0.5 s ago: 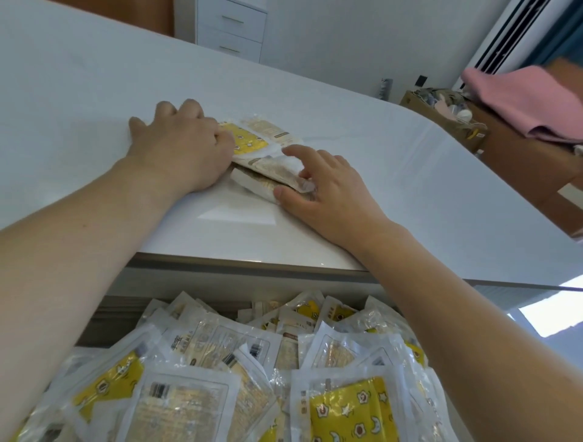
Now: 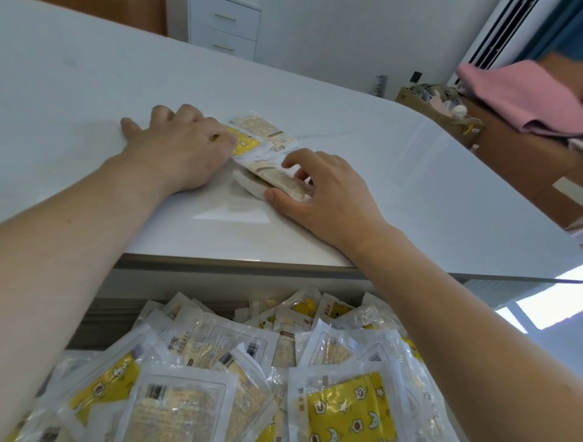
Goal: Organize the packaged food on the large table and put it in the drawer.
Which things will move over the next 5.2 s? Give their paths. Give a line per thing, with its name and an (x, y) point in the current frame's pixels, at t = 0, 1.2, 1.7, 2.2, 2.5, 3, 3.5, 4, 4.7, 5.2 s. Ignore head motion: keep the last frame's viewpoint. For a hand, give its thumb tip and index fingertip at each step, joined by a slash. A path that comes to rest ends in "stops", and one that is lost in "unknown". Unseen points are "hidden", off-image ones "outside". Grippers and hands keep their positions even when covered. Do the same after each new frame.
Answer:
bunch of clear and yellow snack packets: (239, 143) (264, 227) (256, 299) (219, 402) stops
small stack of yellow snack packets: (271, 180) (364, 248) (374, 319) (318, 357) stops
single yellow and beige snack packet: (259, 128) (259, 128) (259, 128) (259, 128) (259, 128) (259, 128) (268, 142) (305, 224) (297, 378) outside
left hand: (223, 134)/(223, 135) (219, 267)/(292, 206) (272, 366)/(275, 326) (248, 348)/(237, 321) (254, 204)/(258, 212) (236, 153)/(246, 111) (246, 148)/(254, 133) (261, 279)/(284, 191) (275, 291)/(260, 325) outside/(252, 348)
right hand: (268, 187)/(282, 166) (373, 269)/(372, 263) (381, 350)/(363, 320) (354, 347)/(332, 302) (342, 225)/(325, 212) (294, 172)/(308, 139) (295, 165)/(285, 142) (307, 296)/(318, 200) (325, 315)/(340, 334) outside/(306, 324)

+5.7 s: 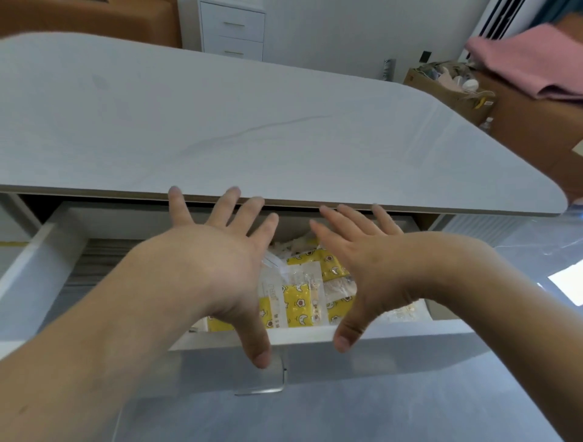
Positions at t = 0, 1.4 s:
white drawer with metal handle: (258, 310) (257, 243)
left hand: (267, 360)/(271, 208) (257, 211)/(244, 187)
right hand: (333, 348)/(308, 217) (322, 211)/(331, 197)

